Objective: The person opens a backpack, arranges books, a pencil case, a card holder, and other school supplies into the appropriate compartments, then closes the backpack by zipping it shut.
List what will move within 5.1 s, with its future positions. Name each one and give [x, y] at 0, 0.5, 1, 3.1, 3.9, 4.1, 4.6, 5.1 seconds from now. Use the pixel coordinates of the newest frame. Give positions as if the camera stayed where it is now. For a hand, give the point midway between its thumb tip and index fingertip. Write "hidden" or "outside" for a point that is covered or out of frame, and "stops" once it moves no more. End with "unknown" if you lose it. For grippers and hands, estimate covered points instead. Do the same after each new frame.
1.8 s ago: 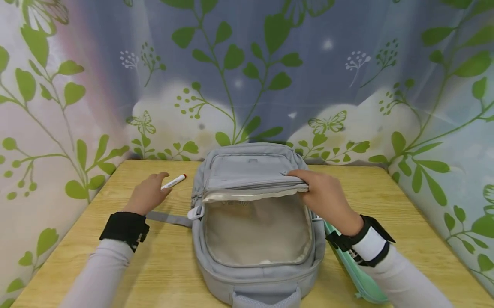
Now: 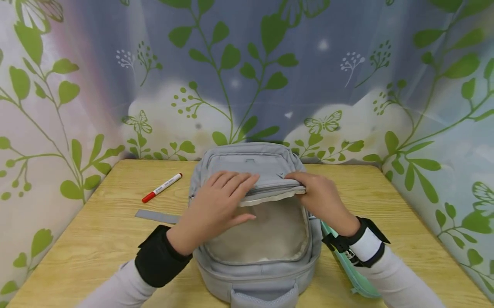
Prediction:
mint green pencil case: [353, 266] [353, 266] [357, 247] hidden hidden hidden hidden hidden
left hand: [253, 193] [246, 182] [244, 175] [243, 236] [202, 198] [196, 206] [207, 251] [240, 270]
right hand: [287, 184] [315, 206] [344, 231] [253, 192] [243, 188] [242, 188] unknown

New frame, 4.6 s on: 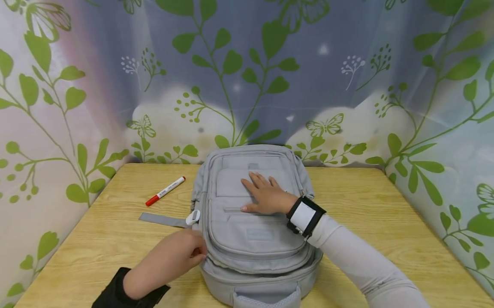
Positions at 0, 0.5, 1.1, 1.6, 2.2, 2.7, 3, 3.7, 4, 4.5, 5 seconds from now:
left hand: [209, 253] [243, 272] [239, 275] [241, 261] [235, 263] [236, 263] [251, 225] [255, 188] [256, 187] [256, 187] [260, 212]

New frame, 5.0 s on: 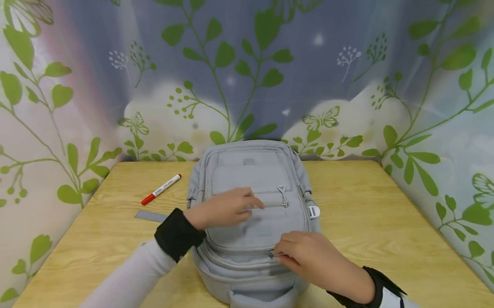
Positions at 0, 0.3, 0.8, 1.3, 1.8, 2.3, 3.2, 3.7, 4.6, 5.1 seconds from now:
white marker with red cap: [161, 189] [161, 189] [161, 189] [161, 189] [161, 189] [161, 189] [167, 187] [167, 176] [266, 192] hidden
left hand: [257, 209] [271, 258] [266, 262] [223, 249] [191, 230] [195, 194] [161, 192] [166, 189] [247, 196] unknown
right hand: [274, 254] [273, 251] [280, 240] [280, 238] [280, 237] [279, 236] [282, 243] [285, 215] [281, 166] [280, 171]

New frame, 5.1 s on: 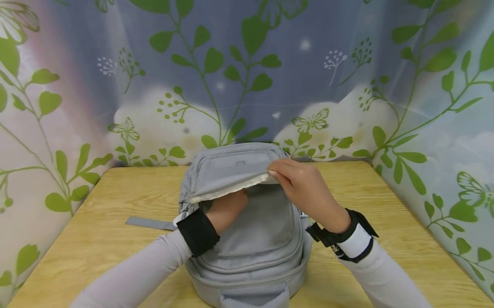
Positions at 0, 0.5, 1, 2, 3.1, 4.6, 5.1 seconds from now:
right hand: [269, 173] [273, 190] [270, 238] unknown

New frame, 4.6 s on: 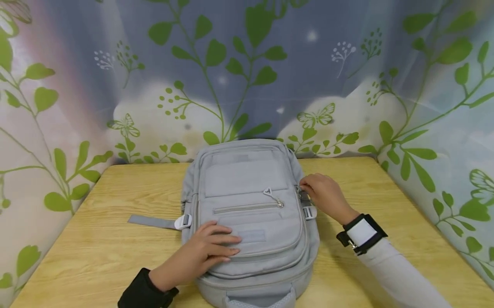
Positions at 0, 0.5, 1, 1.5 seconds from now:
left hand: [234, 249] [200, 191] [215, 194] unknown
right hand: [298, 188] [282, 180] [294, 187] unknown

